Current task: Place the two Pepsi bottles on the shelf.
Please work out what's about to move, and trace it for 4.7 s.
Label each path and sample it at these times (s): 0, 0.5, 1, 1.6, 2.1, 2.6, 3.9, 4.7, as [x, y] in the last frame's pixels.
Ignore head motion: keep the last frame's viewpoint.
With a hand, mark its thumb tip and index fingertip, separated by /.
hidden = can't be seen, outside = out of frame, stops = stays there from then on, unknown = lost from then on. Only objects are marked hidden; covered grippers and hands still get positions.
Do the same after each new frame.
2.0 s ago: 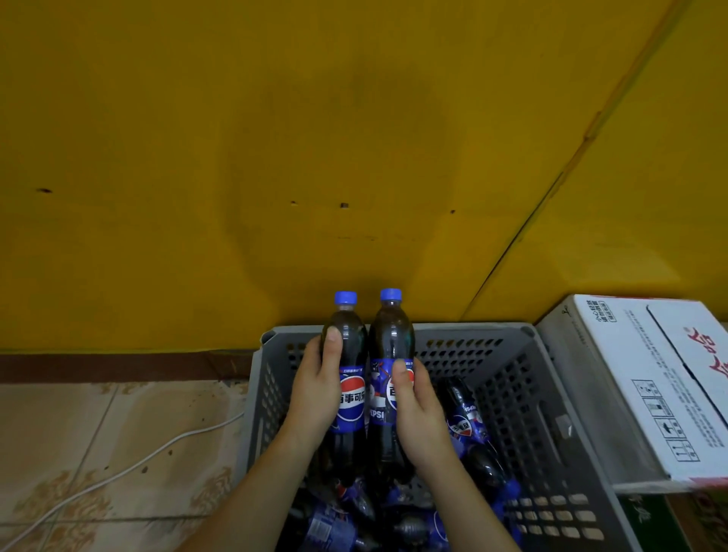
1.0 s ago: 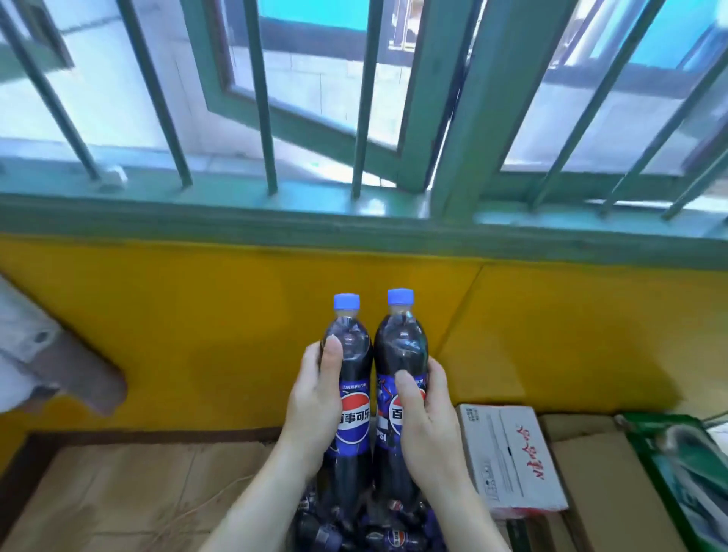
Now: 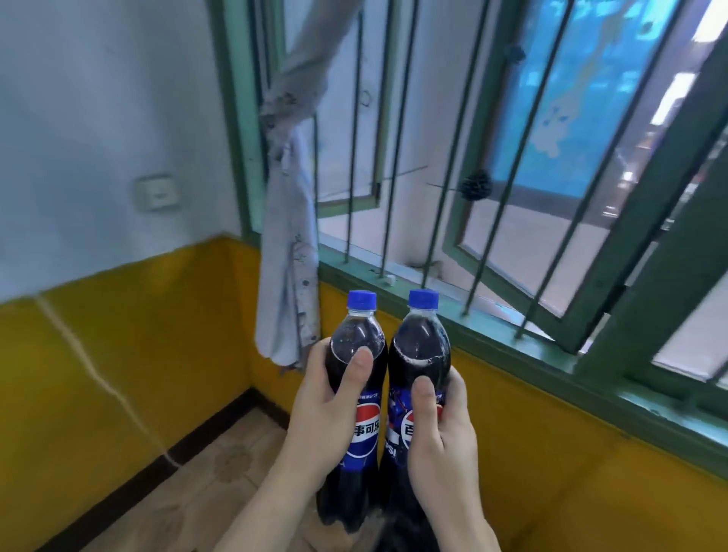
Pepsi bottle with blue cap: [355, 415] outside hidden hidden hidden hidden hidden hidden
Pepsi bottle with blue cap: [416, 415] outside hidden hidden hidden hidden hidden hidden
left hand: [359, 355]/[356, 338] outside unknown
right hand: [417, 386]/[415, 354] outside/[77, 461] unknown

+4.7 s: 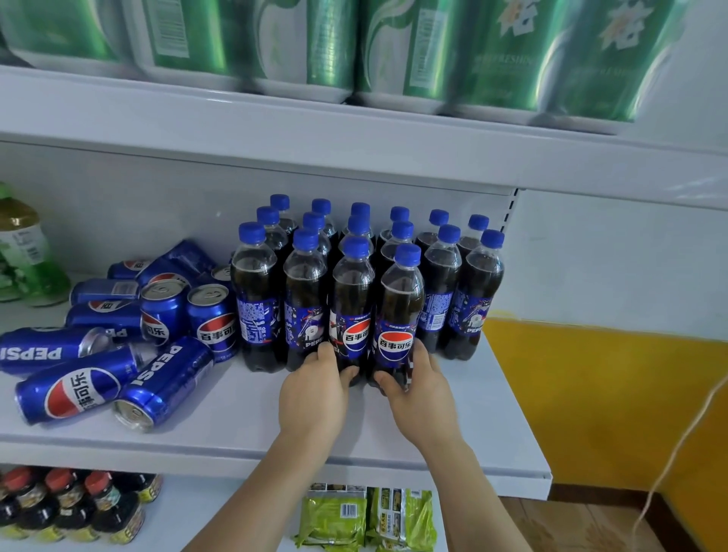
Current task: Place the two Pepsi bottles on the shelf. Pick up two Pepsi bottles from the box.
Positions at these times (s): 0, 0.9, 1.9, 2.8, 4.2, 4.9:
Pepsi bottle with blue cap: [398, 321] [398, 312] [421, 357] hidden hidden hidden
left hand: [353, 359]/[329, 351] [349, 353]/[331, 356] outside unknown
right hand: [378, 373]/[403, 338] [385, 359]/[413, 326] outside unknown

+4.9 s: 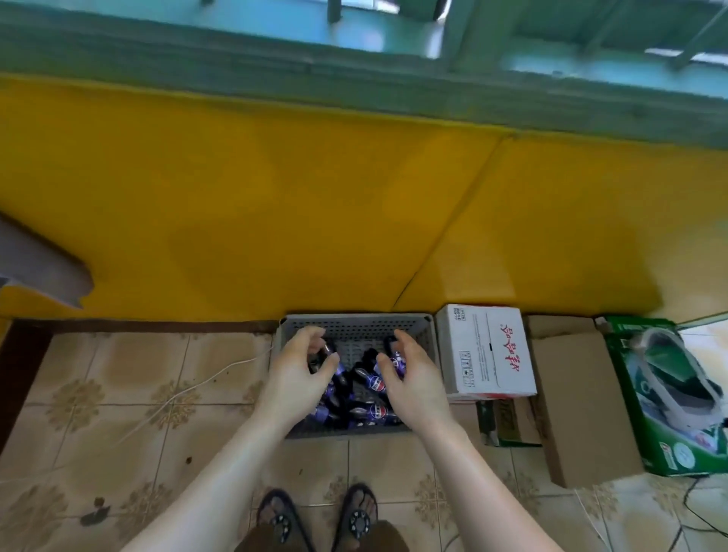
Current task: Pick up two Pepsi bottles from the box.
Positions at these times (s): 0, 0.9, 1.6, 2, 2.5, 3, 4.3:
Pepsi bottle with blue cap: hidden [320, 415] [319, 411] [327, 405] [325, 392] [330, 389] [344, 369]
Pepsi bottle with blue cap: hidden [368, 413] [369, 412] [368, 415] [366, 413] [354, 396] [371, 374]
left hand: [336, 352]/[324, 330] [333, 410]/[331, 392] [318, 420]/[324, 405] [323, 412]/[327, 394] [333, 403]/[333, 378] [337, 401]/[333, 379] [350, 356]/[343, 342]
right hand: [382, 351]/[396, 327] [358, 409]/[361, 393] [374, 418]/[372, 405] [372, 422]/[375, 409] [362, 413]/[371, 411] [351, 395]/[359, 378] [376, 347]/[384, 332]

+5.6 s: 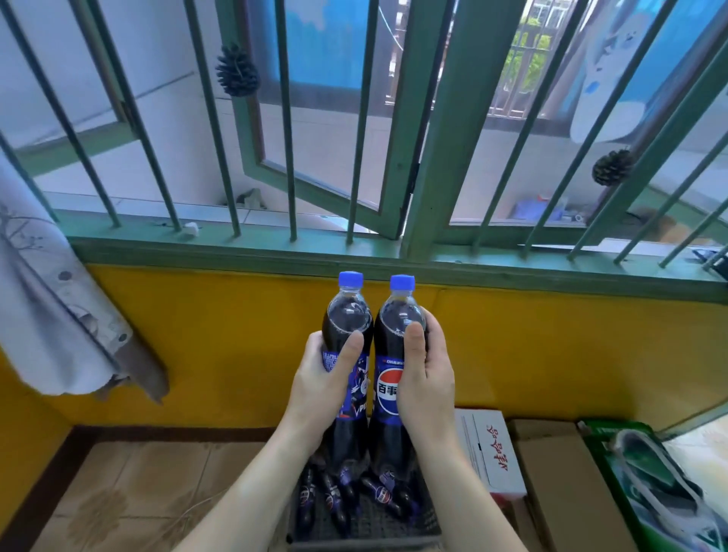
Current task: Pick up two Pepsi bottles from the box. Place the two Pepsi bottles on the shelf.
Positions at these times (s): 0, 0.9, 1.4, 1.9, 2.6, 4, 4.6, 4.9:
Pepsi bottle with blue cap: [346, 376] outside hidden hidden hidden hidden hidden hidden
Pepsi bottle with blue cap: [397, 381] outside hidden hidden hidden hidden hidden hidden
left hand: [356, 334]/[352, 337] [100, 527]/[101, 476] unknown
right hand: [414, 324]/[413, 304] [231, 408]/[208, 359] unknown

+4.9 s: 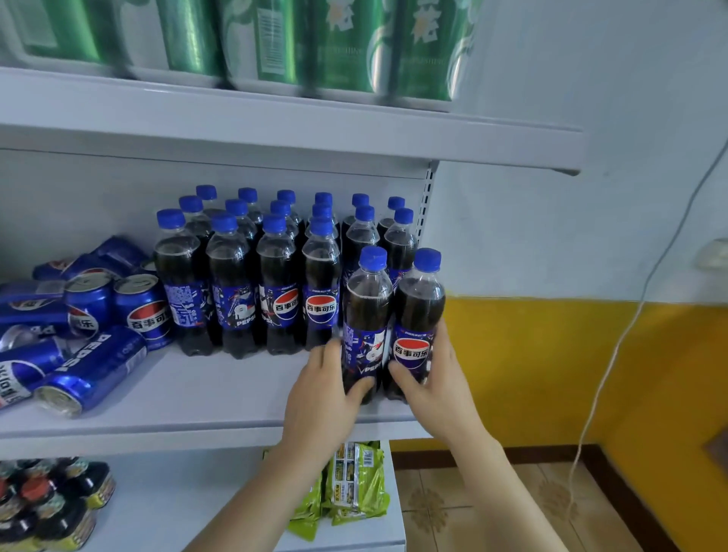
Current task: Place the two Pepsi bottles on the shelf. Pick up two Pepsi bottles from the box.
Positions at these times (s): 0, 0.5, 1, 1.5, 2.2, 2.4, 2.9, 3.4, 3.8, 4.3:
Pepsi bottle with blue cap: [366, 330] [364, 308] [363, 293] [363, 288] [365, 288] [363, 294] [363, 294] [363, 294] hidden hidden
Pepsi bottle with blue cap: [415, 330] [409, 307] [405, 290] [405, 286] [408, 286] [407, 288] [407, 288] [407, 288] hidden hidden
left hand: [373, 373]/[346, 333] [367, 353]/[341, 339] [363, 334]/[341, 330] [364, 331]/[341, 326] [356, 338]/[341, 331] [362, 337]/[346, 326] [450, 330]/[441, 319] [667, 412]/[650, 379] outside unknown
right hand: [392, 361]/[426, 307] [387, 356]/[413, 316] [386, 340]/[409, 305] [385, 334]/[410, 300] [385, 332]/[412, 298] [389, 335]/[418, 301] [479, 339]/[506, 310] [715, 456]/outside outside unknown

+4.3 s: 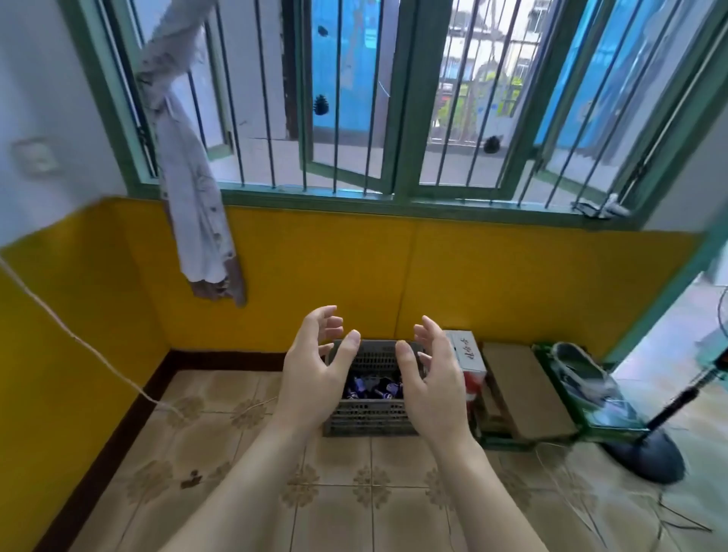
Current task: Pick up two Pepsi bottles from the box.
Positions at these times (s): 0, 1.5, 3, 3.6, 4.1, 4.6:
left hand: [359, 331]/[342, 305] [376, 264]/[370, 259] [367, 397]/[361, 388] [363, 401]/[354, 408] [362, 401]/[348, 404] [361, 385]/[351, 392]
right hand: [405, 343]/[424, 316] [395, 265]/[403, 261] [372, 391]/[380, 379] [364, 395]/[374, 396] [362, 401]/[370, 399] [366, 379]/[372, 382]

